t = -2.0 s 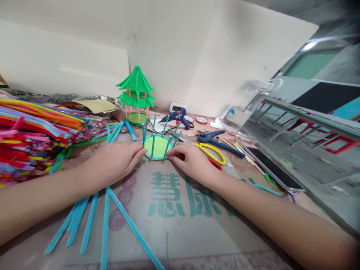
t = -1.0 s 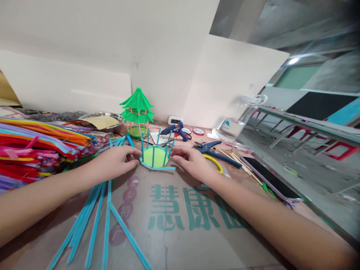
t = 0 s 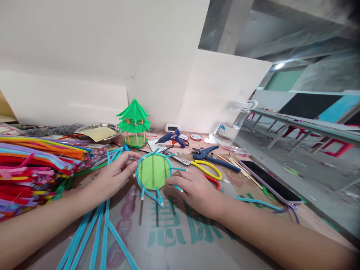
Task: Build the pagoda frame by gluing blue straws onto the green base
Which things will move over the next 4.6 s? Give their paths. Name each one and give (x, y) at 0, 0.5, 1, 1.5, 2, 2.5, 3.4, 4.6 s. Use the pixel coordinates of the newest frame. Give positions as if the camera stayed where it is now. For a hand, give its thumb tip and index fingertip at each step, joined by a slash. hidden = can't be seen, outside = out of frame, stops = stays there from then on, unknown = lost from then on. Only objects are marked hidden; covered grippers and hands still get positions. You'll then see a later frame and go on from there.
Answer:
left hand: (140, 162)/(141, 160) (140, 164)/(138, 162) (139, 164)/(136, 164) (133, 159)/(132, 159) (134, 185)/(131, 186) (140, 186)/(140, 185) (140, 187)/(138, 187) (146, 185)/(144, 186)
right hand: (171, 186)/(166, 185) (174, 183)/(167, 184) (169, 184)/(174, 178) (171, 177)/(172, 183) (159, 213)/(166, 189) (157, 205)/(164, 192) (158, 193)/(161, 191) (164, 185)/(166, 186)

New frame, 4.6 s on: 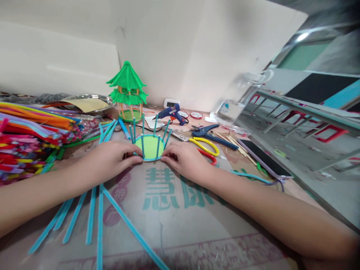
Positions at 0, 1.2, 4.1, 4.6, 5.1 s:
smartphone with purple strap: (264, 158) (261, 155) (226, 150) (249, 138) (260, 150)
right hand: (161, 159)/(163, 160) (253, 150)/(260, 145) (226, 171)/(233, 134) (243, 156)/(257, 126) (255, 155)/(270, 138)

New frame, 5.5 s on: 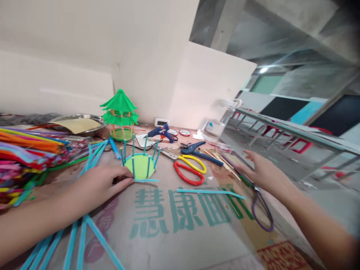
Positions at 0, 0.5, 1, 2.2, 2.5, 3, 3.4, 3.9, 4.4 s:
right hand: (232, 163)/(239, 153) (145, 184)/(152, 178) (150, 175)/(147, 170) (154, 168)/(147, 162) (149, 172)/(146, 167) (150, 179)/(140, 167) (152, 180)/(141, 169) (148, 194)/(147, 197) unknown

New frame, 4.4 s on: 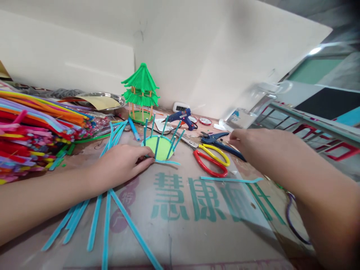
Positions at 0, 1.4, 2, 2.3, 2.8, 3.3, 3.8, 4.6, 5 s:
left hand: (153, 160)/(151, 162) (153, 160)/(152, 161) (149, 158)/(149, 151) (151, 160)/(152, 159) stops

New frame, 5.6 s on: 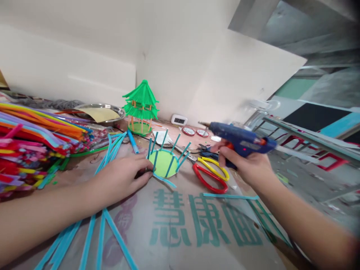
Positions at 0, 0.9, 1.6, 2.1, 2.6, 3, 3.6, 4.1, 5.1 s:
dark blue hot glue gun: (239, 140) (202, 184) (202, 185) (201, 187) (201, 189) (201, 187) (182, 146) (174, 128) (176, 129)
right hand: (216, 147)/(213, 149) (193, 194)/(199, 189) (191, 195)/(197, 188) (190, 197)/(200, 190) stops

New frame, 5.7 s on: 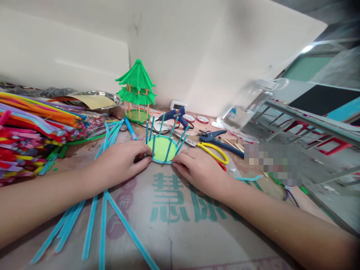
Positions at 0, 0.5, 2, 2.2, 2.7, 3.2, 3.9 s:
left hand: (149, 159)/(150, 159) (150, 159)/(149, 159) (155, 161)/(147, 160) (153, 161)/(146, 160) (152, 158)/(146, 156) (149, 163)/(154, 155) (156, 164)/(155, 162)
right hand: (175, 164)/(174, 164) (172, 170)/(175, 168) (177, 161)/(181, 153) (176, 163)/(178, 154) (179, 153)/(181, 147) (176, 154)/(176, 159) (177, 170)/(181, 170)

